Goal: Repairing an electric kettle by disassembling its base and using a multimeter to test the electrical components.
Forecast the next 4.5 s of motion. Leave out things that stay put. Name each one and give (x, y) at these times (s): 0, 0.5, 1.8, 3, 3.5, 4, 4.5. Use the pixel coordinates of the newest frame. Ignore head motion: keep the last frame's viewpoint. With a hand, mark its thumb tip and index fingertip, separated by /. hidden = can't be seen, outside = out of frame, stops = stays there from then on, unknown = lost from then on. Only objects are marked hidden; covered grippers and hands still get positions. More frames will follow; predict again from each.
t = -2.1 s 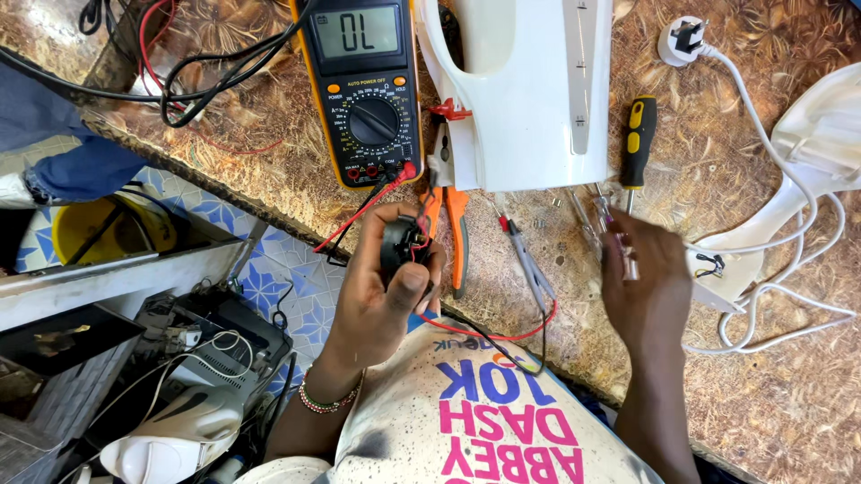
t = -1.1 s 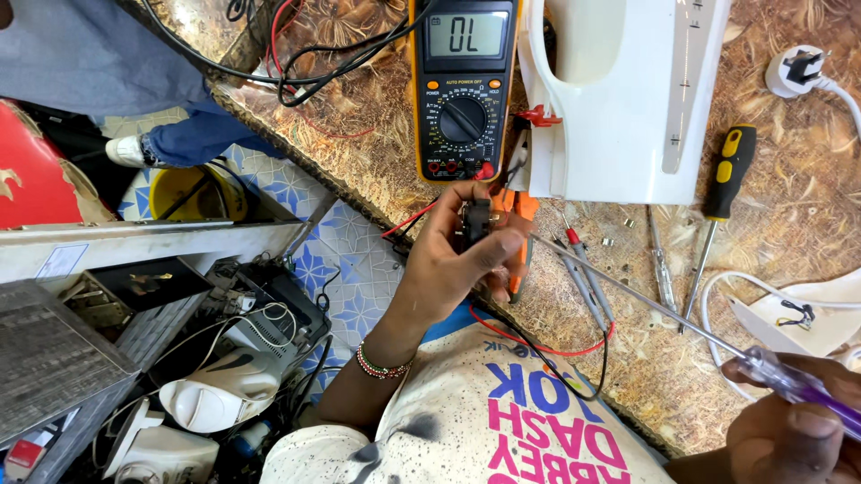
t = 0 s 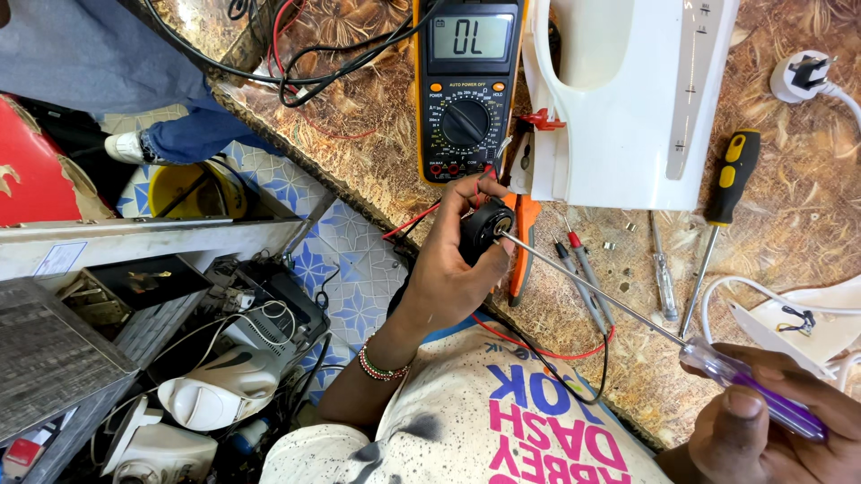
black kettle switch assembly: (480, 231) (475, 233) (477, 233) (485, 232) (486, 232) (486, 239) (532, 260)
purple-handled screwdriver: (683, 344) (651, 325) (643, 311) (682, 310) (667, 314) (697, 306) (780, 335)
small round black connector cap: (498, 226) (487, 232) (490, 231) (499, 231) (498, 231) (500, 236) (547, 258)
left hand: (510, 243)/(501, 193) (483, 248)/(496, 202) (488, 248)/(495, 204) (498, 247)/(504, 208) (498, 245)/(506, 206) (502, 251)/(516, 209) (544, 278)/(560, 233)
right hand: (742, 382)/(728, 380) (753, 345)/(703, 381) (719, 338)/(707, 325) (738, 349)/(740, 312) (752, 352)/(756, 322) (782, 357)/(799, 311) (655, 292)/(620, 276)

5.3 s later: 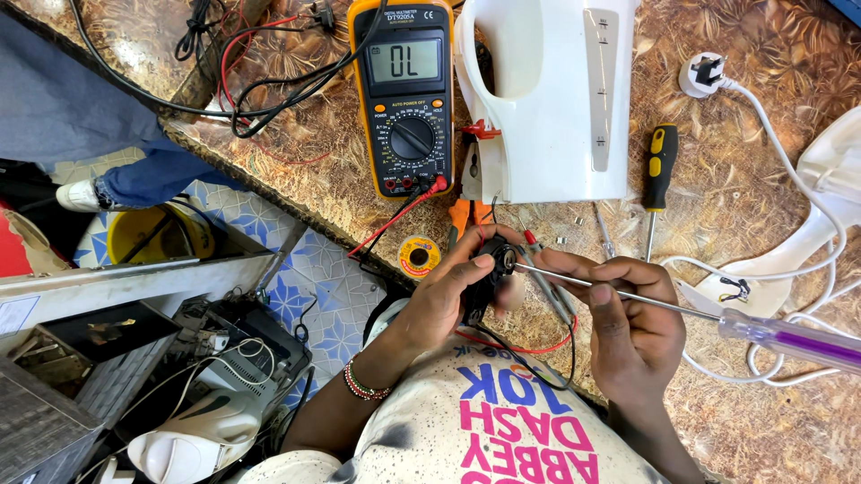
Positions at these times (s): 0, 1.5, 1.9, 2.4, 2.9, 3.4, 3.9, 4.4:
black kettle switch assembly: (487, 270) (496, 274) (479, 283) (443, 298) (439, 302) (447, 312) (449, 311) (458, 311)
purple-handled screwdriver: (720, 319) (567, 247) (542, 248) (520, 265) (489, 274) (489, 291) (501, 294) (554, 279)
small round black connector cap: (504, 259) (511, 267) (493, 279) (457, 292) (452, 296) (462, 307) (468, 307) (485, 308)
left hand: (494, 258)/(521, 243) (501, 270)/(530, 239) (479, 282)/(510, 255) (438, 286)/(471, 258) (433, 290)/(468, 267) (444, 299)/(474, 268) (445, 294)/(477, 268) (447, 293)/(481, 273)
right hand: (605, 288)/(598, 275) (518, 277)/(520, 275) (505, 293)/(506, 290) (471, 305)/(474, 294) (452, 328)/(472, 301) (460, 326)/(486, 325) (465, 332)/(488, 325) (486, 339)/(501, 287)

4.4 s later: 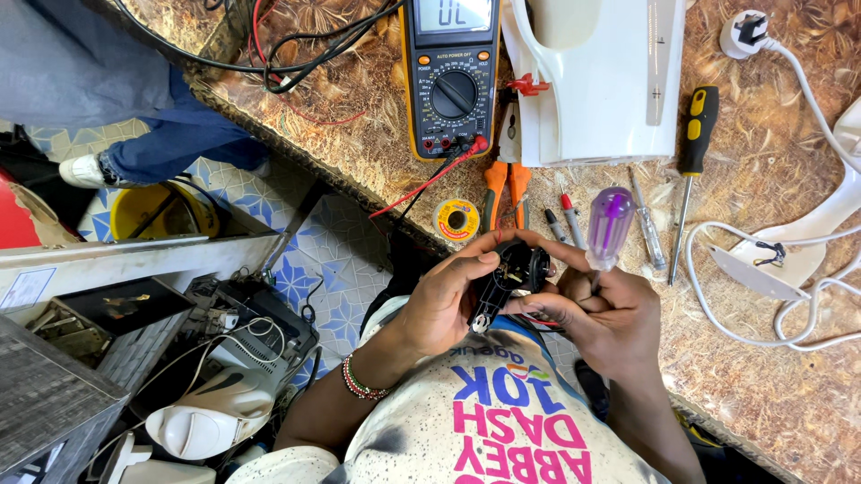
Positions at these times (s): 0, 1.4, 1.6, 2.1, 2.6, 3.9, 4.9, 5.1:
black kettle switch assembly: (500, 276) (484, 258) (496, 262) (510, 265) (513, 266) (457, 244) (264, 308) (233, 318)
purple-handled screwdriver: (607, 239) (549, 231) (647, 231) (572, 241) (598, 238) (605, 221) (584, 243) (584, 243)
left hand: (491, 257)/(523, 238) (470, 247)/(513, 212) (482, 261)/(522, 216) (501, 283)/(536, 221) (504, 280)/(539, 222) (457, 268)/(479, 207) (258, 331)/(278, 258) (223, 336)/(247, 266)
right hand: (534, 302)/(550, 249) (543, 279)/(564, 245) (579, 273)/(591, 254) (529, 277)/(536, 261) (541, 275)/(550, 257) (624, 251)/(629, 243) unknown

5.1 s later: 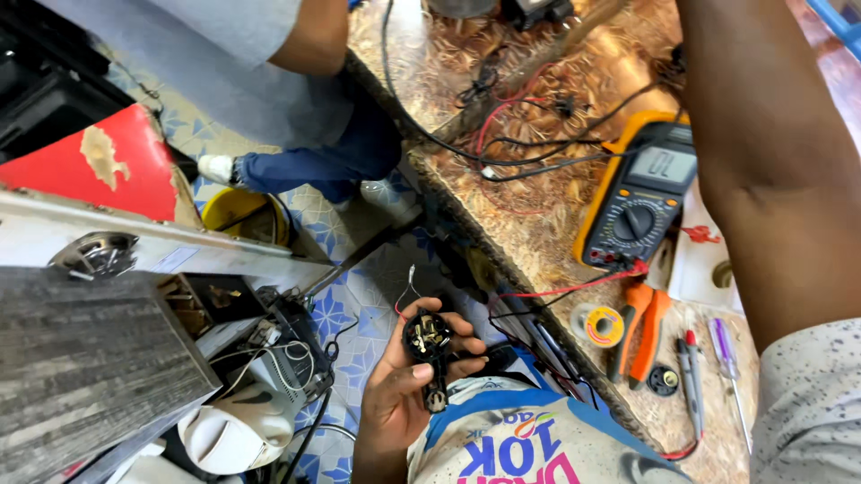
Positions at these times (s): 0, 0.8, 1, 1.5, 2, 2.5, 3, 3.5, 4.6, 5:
black kettle switch assembly: (428, 348) (564, 330) (579, 342) (600, 348) (607, 345) (611, 342) (609, 339) (605, 337) stops
soldering iron: hidden (855, 228) (778, 454) (728, 468) (711, 456) (715, 455) (718, 457) (721, 458) stops
left hand: (427, 362)/(440, 305) (563, 365)/(574, 291) (592, 384)/(590, 308) (621, 389)/(600, 313) (630, 384)/(604, 309) (635, 382)/(612, 310) (630, 380)/(608, 305) (630, 379)/(603, 304) stops

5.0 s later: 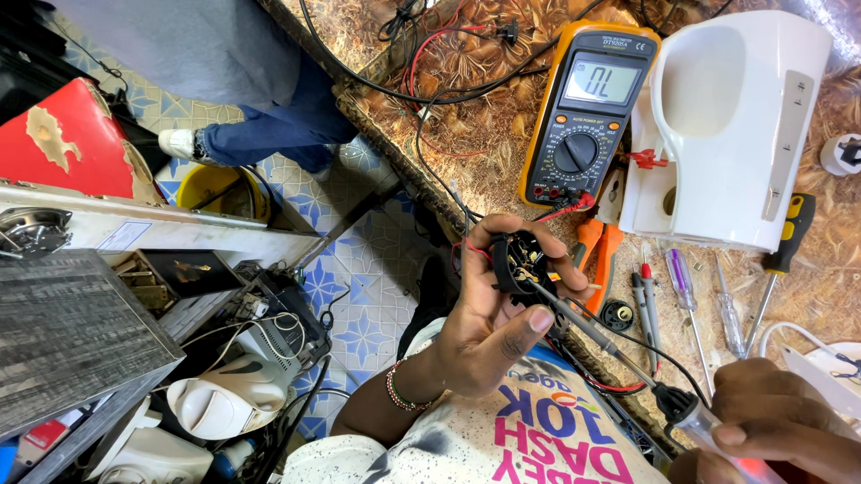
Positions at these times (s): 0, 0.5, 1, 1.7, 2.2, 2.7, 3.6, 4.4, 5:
black kettle switch assembly: (521, 270) (521, 271) (522, 273) (521, 274) (524, 275) (476, 260) (513, 279) (522, 279) (523, 277)
soldering iron: (665, 394) (667, 392) (670, 394) (673, 397) (698, 415) (690, 410) (678, 401) (678, 394) (678, 394)
left hand: (545, 312)/(521, 231) (544, 312)/(522, 234) (544, 315)/(522, 235) (544, 318)/(523, 238) (540, 317)/(527, 239) (493, 296)/(465, 215) (531, 329)/(510, 238) (548, 327)/(521, 241) (549, 324)/(523, 238)
right hand: (698, 447)/(712, 437) (705, 441)/(727, 432) (755, 478)/(731, 422) (765, 480)/(730, 427) (765, 482)/(778, 478) unknown

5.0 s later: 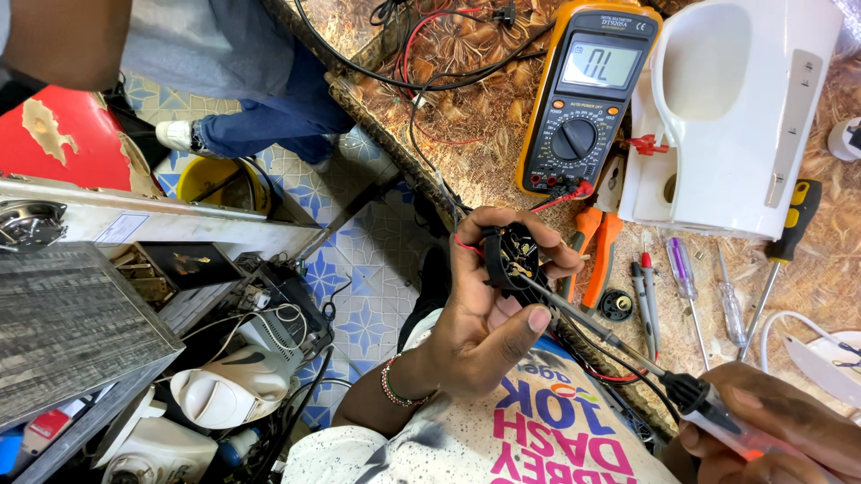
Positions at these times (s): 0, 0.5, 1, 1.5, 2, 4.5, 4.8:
black kettle switch assembly: (514, 265) (514, 265) (516, 268) (518, 270) (527, 279) (469, 249) (594, 266)
soldering iron: (675, 383) (679, 392) (676, 390) (697, 408) (740, 421) hidden hidden
left hand: (540, 313)/(514, 225) (539, 316)/(516, 227) (540, 319)/(516, 229) (534, 321)/(520, 229) (524, 333)/(539, 227) (466, 287)/(486, 209) (590, 301)/(624, 222)
right hand: (735, 386)/(692, 421) (742, 401)/(706, 447) (737, 398)/(709, 446) (717, 441)/(721, 427) (774, 459)/(753, 458) (771, 0)/(756, 2) (671, 313)/(678, 280)

